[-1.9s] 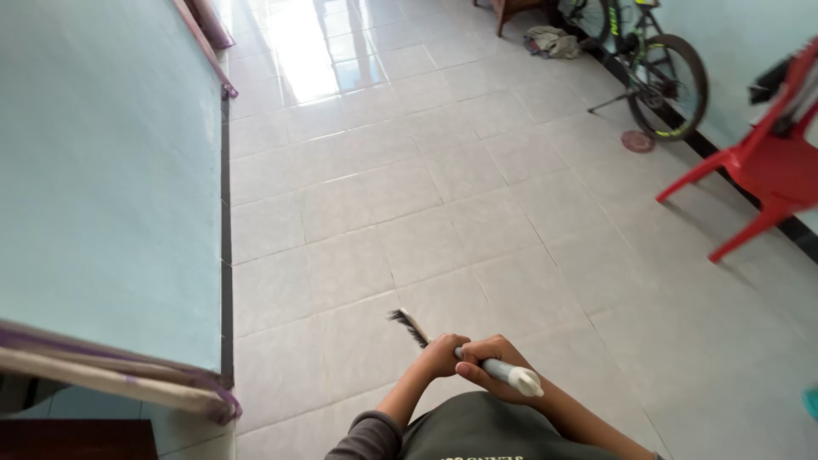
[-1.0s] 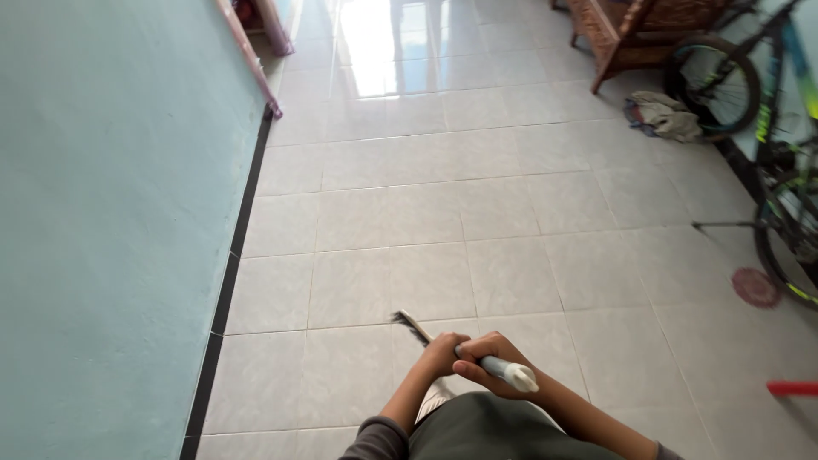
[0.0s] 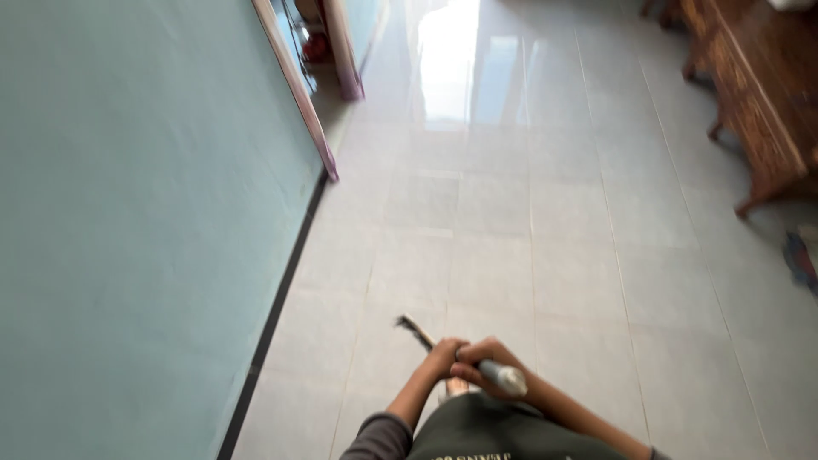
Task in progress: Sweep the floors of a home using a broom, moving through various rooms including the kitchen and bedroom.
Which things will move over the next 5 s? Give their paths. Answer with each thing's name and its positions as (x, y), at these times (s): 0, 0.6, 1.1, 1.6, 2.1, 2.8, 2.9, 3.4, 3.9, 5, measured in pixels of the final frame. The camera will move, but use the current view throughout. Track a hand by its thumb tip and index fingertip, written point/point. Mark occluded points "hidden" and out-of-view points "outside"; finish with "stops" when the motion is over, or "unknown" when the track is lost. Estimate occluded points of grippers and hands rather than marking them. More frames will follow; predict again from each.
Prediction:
broom with grey handle and black bristles: (456, 354) (417, 180) (393, 95) (395, 26) outside outside outside outside outside outside
left hand: (471, 365)/(472, 358) (433, 205)/(434, 202) (399, 124)/(402, 126) (400, 55)/(401, 55) (406, 20)/(406, 22) outside outside outside outside outside
right hand: (455, 375)/(482, 378) (408, 165)/(429, 168) (385, 68)/(402, 74) outside outside outside outside outside outside outside

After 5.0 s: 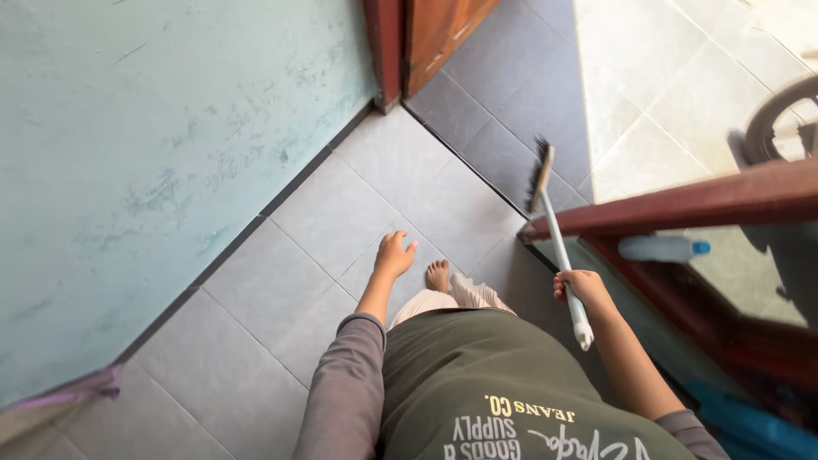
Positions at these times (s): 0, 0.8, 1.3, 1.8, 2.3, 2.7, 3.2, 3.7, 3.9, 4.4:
broom with grey handle and black bristles: (557, 240) (398, 218) (461, 110) (337, 224) (322, 157) (361, 114) (262, 244) (256, 188) (261, 200) (186, 302)
left hand: (417, 246)/(406, 236) (383, 260)/(368, 265) (365, 269)/(349, 279) (350, 280)/(333, 291) (324, 288)/(315, 304) (323, 267)/(308, 291) (319, 297)/(309, 323) (273, 321)/(268, 343) (273, 325)/(267, 347) (301, 342)/(308, 364)
right hand: (561, 280)/(557, 286) (433, 211)/(440, 215) (473, 115)/(481, 113) (354, 217)/(360, 217) (343, 123)/(350, 132) (352, 104)/(358, 109) (279, 217)/(286, 219) (257, 160)/(253, 160) (247, 187)/(254, 192) (205, 274)/(209, 273)

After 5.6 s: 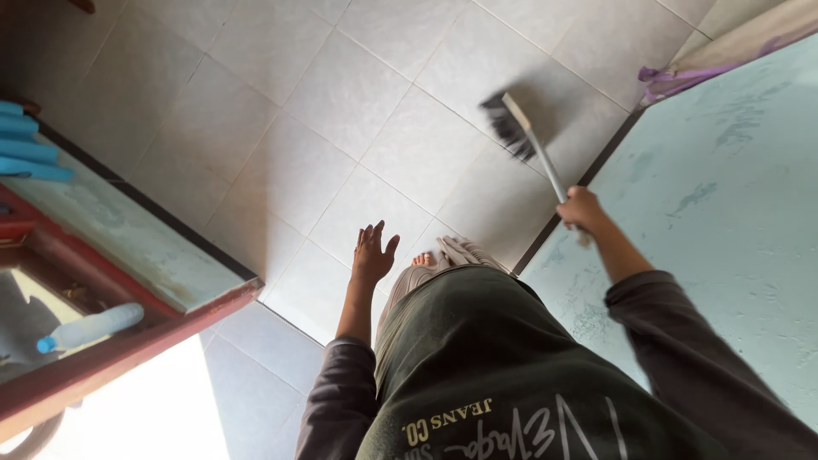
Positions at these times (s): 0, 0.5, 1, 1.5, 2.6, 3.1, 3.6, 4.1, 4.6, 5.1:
broom with grey handle and black bristles: (547, 167) (400, 244) (396, 178) (344, 183) (274, 66) (209, 187) (230, 63) (186, 187) (80, 130) (17, 129)
left hand: (398, 238)/(380, 222) (372, 247)/(353, 233) (309, 258)/(293, 249) (284, 254)/(269, 247) (164, 178)/(139, 176) (161, 178)/(139, 179) (151, 190)/(137, 192) (99, 190)/(88, 192) (93, 222)/(83, 224) (58, 175)/(55, 177)
right hand: (559, 208)/(563, 203) (453, 259)/(450, 256) (433, 187)/(436, 192) (393, 215)/(397, 207) (321, 97)/(325, 90) (241, 176)/(245, 178) (259, 87)/(263, 83) (211, 161)/(215, 160) (110, 132)/(115, 134) (54, 123)/(64, 128)

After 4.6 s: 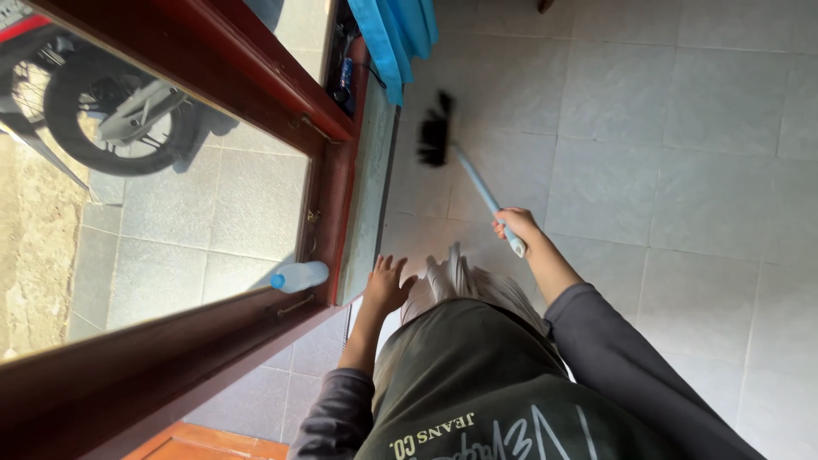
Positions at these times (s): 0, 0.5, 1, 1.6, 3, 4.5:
broom with grey handle and black bristles: (478, 183) (463, 161) (602, 144) (575, 78) outside (533, 21)
left hand: (415, 276)/(403, 255) (442, 223)/(432, 205) (479, 140)/(467, 124) (498, 93)/(484, 82) (463, 15)/(456, 7) (476, 52)/(470, 46)
right hand: (493, 214)/(491, 213) (491, 201)/(486, 201) (633, 176)/(627, 186) (608, 121)/(602, 126) (495, 24)/(492, 32) (528, 52)/(538, 46)

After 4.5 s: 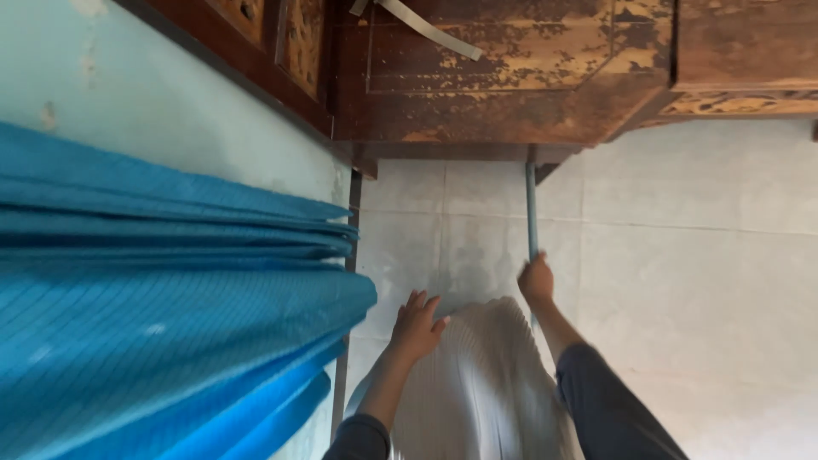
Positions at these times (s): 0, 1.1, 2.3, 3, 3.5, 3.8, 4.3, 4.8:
broom with grey handle and black bristles: (532, 217) (566, 280) outside outside outside outside outside outside
left hand: (447, 319)/(437, 296) (425, 366)/(411, 331) (566, 446)/(544, 383) (780, 414)/(739, 347) (806, 244)/(773, 204) outside outside outside
right hand: (527, 262)/(541, 252) (644, 457)/(643, 435) outside outside outside outside outside unknown

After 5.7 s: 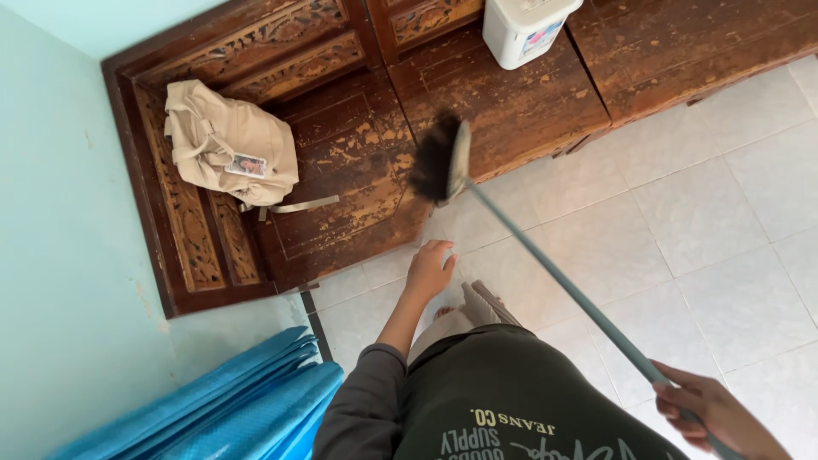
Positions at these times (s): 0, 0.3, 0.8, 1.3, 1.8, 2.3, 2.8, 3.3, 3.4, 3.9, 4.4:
broom with grey handle and black bristles: (556, 273) (505, 271) (486, 193) (477, 212) (655, 263) (562, 311) (638, 327) (537, 272) (524, 248) (504, 219) (544, 301)
left hand: (455, 257)/(452, 245) (439, 256)/(435, 243) (436, 262)/(431, 249) (457, 259)/(454, 246) (476, 267)/(475, 254) (512, 268)/(510, 256) (534, 271)/(531, 260) (514, 266)/(511, 259) (511, 249)/(510, 243) (502, 250)/(500, 246) (508, 247)/(508, 240)
right hand: (657, 385)/(641, 374) (599, 357)/(580, 344) (526, 259)/(520, 258) (531, 287)/(519, 275) (631, 365)/(635, 346) (619, 408)/(604, 385) outside/(632, 450) (573, 349)/(576, 364) (557, 309)/(560, 321) (536, 270)/(542, 283) (569, 367)/(572, 385)

